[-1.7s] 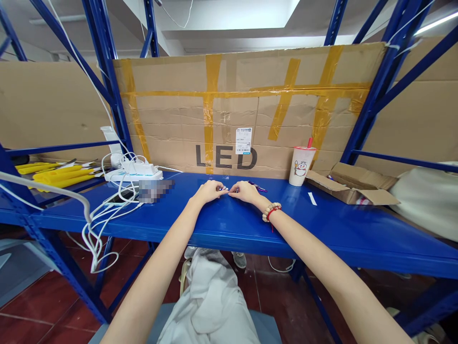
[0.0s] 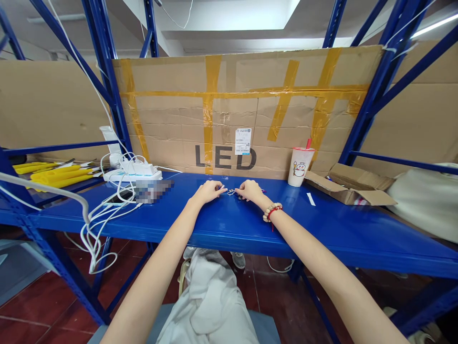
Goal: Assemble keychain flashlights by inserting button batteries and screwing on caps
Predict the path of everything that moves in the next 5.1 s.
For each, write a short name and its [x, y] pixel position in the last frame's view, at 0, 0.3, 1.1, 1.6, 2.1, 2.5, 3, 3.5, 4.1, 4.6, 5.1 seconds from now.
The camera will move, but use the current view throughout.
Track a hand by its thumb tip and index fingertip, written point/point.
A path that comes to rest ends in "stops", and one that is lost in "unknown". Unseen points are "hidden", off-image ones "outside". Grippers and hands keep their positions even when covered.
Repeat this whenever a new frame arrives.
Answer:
small blue keychain flashlight: [223, 188] [222, 188] [222, 189] [223, 189] [223, 189] [223, 188] [225, 183] [225, 181] [233, 183] stops
left hand: [227, 189]/[223, 192] [228, 189]/[223, 192] [227, 189]/[223, 192] [226, 189]/[223, 192] [228, 192]/[225, 194] [227, 190]/[223, 194] [227, 184]/[227, 187] [225, 185]/[226, 186] [232, 186]/[233, 186] stops
right hand: [236, 190]/[239, 197] [235, 192]/[235, 193] [237, 191]/[235, 190] [238, 191]/[235, 189] [239, 191]/[240, 191] [228, 182]/[228, 183] [228, 180]/[228, 181] [226, 179]/[227, 181] [233, 185]/[233, 187] [232, 188]/[236, 191] [234, 182]/[234, 180]

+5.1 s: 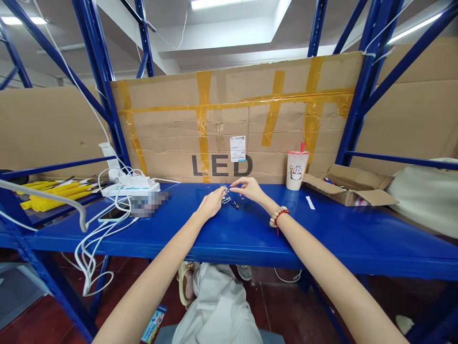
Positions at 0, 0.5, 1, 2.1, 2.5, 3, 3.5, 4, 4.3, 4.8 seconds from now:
right hand: [229, 190]/[231, 188] [228, 190]/[228, 187] [229, 193]/[232, 191] [221, 201]/[226, 200] [221, 199]/[224, 198] [226, 190]/[223, 191] [225, 190]/[227, 192] [227, 188]/[227, 190] [227, 190]/[227, 191] [228, 194]/[228, 196]

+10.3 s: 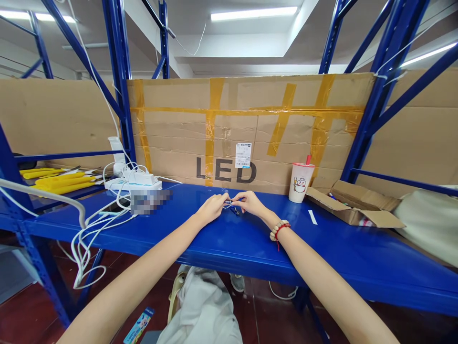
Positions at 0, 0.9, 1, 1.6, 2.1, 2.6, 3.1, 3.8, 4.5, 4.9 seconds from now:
left hand: [225, 202]/[229, 204] [227, 200]/[232, 197] [227, 199]/[232, 196] [226, 198]/[230, 194] [228, 199]/[232, 198] [229, 201]/[231, 201] [230, 201]/[231, 202] [226, 196]/[231, 194] [231, 199]/[234, 199] [231, 202]/[234, 204]

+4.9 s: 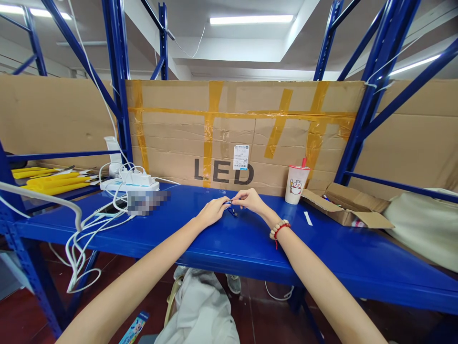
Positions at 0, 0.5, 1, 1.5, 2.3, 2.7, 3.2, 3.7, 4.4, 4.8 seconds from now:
small blue keychain flashlight: [230, 201] [228, 201] [226, 197] [226, 198] [227, 197] [225, 197] [224, 198] [225, 198] [223, 195] [223, 194]
left hand: [230, 203]/[232, 206] [228, 203]/[231, 203] [227, 201]/[230, 203] [228, 201]/[229, 203] [227, 201]/[228, 200] [228, 202]/[226, 201] [228, 204]/[227, 202] [227, 201]/[225, 205] [223, 200]/[225, 199] [223, 201]/[224, 199]
right hand: [231, 202]/[231, 202] [229, 202]/[231, 203] [227, 198]/[229, 200] [227, 199]/[228, 200] [230, 194]/[229, 197] [231, 205]/[236, 208] [234, 213]/[233, 211] [233, 209]/[234, 212] [226, 205]/[224, 202] [223, 208]/[226, 212]

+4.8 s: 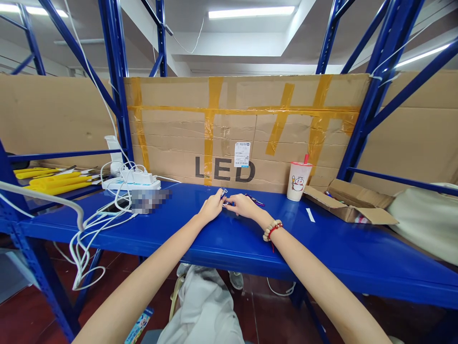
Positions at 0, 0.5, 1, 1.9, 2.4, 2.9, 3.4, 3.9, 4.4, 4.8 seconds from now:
right hand: [225, 206]/[227, 209] [224, 207]/[228, 213] [225, 207]/[229, 212] [231, 194]/[233, 201] [231, 189]/[229, 192] [229, 191]/[228, 194] [229, 192]/[228, 195] [228, 193]/[227, 193] [227, 191]/[225, 189] [229, 197]/[229, 197]

